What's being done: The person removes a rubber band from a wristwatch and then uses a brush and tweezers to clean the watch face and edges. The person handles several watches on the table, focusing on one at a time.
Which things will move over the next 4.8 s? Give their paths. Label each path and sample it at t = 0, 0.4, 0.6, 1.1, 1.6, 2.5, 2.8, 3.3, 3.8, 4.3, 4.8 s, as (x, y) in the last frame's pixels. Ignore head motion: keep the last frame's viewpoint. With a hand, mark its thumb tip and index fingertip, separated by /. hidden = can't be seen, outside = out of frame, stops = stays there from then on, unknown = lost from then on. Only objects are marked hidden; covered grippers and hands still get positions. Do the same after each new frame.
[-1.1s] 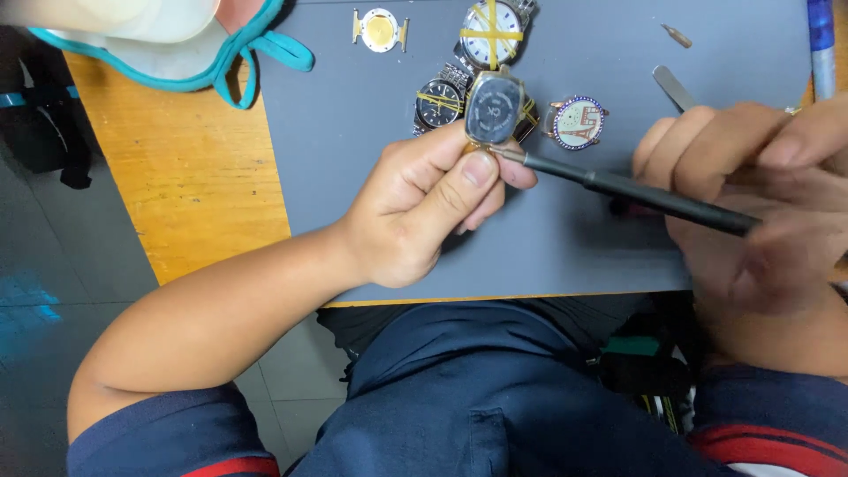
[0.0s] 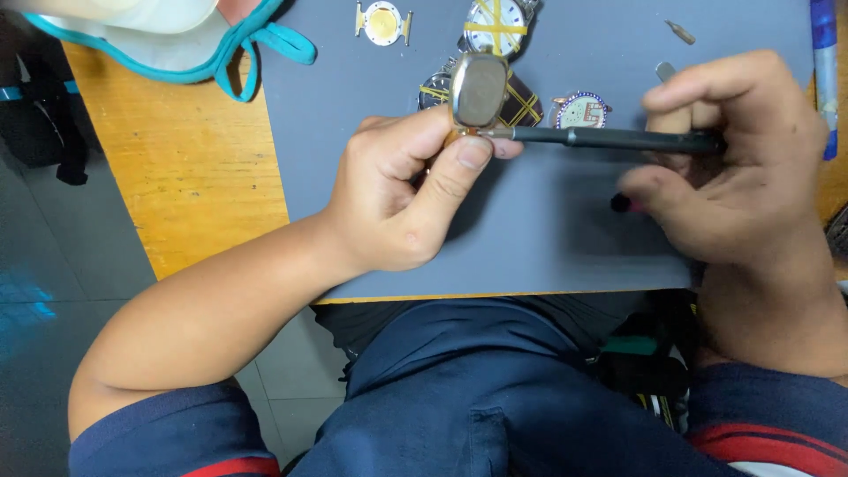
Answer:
gold watch case with dark dial: (478, 90) (486, 123) (518, 182) (550, 245) (626, 248) (647, 239) (667, 291) (639, 314) (649, 304) (663, 299) (650, 310)
gold link watch band: (457, 135) (449, 164) (468, 210) (508, 263) (585, 266) (603, 263) (605, 281) (607, 296) (616, 297) (594, 322) (599, 308)
black-handled pin tool: (610, 138) (568, 174) (551, 196) (524, 226) hidden hidden hidden hidden hidden hidden hidden
metal tweezers: (666, 74) (666, 74) (666, 74) (686, 109) outside outside outside outside outside outside outside
left hand: (480, 148)/(510, 148) (512, 170)/(519, 143) (529, 205)/(484, 207) (538, 259)/(472, 253) (592, 272)/(518, 275) (612, 287)/(560, 270) (609, 293)/(560, 281) (616, 299)/(556, 294) (633, 305)/(565, 301) (634, 326)/(581, 313) (670, 376)/(631, 251)
right hand: (642, 162)/(654, 109) (555, 192)/(560, 161) (662, 107)/(642, 99) (687, 121)/(681, 61) (823, 177)/outside (679, 345)/(741, 358) (680, 389)/(729, 387) (733, 380)/(754, 375) (783, 397)/(808, 381) outside (766, 417)/outside

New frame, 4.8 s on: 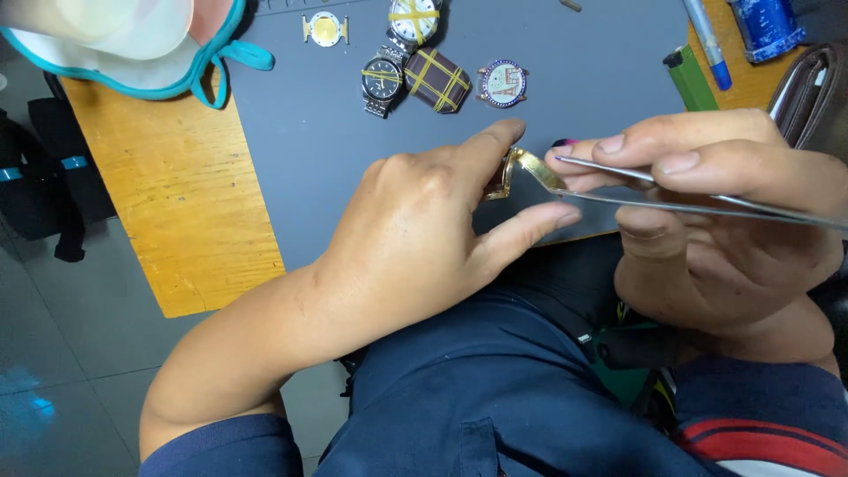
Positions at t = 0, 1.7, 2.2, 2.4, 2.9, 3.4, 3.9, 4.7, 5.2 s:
gold watch case with dark dial: (538, 170) (529, 217) (529, 216) (531, 215) (499, 197) (475, 182) (457, 140) (517, 33) (513, 7)
gold link watch band: (501, 179) (511, 207) (512, 205) (513, 205) (473, 192) (451, 183) (434, 152) (411, 129) (390, 70)
black-handled pin tool: hidden (477, 150) (476, 148) (477, 147) (473, 144) hidden hidden (477, 153) (481, 91)
metal tweezers: (702, 201) hidden hidden hidden hidden hidden (538, 129) (559, 14) (534, 105)
left hand: (562, 216)/(517, 130) (533, 258)/(533, 175) (533, 253)/(532, 171) (534, 257)/(531, 167) (511, 237)/(509, 163) (499, 222)/(495, 148) (492, 179)/(466, 118) (455, 121)/(471, 136) (427, 54)/(458, 53)

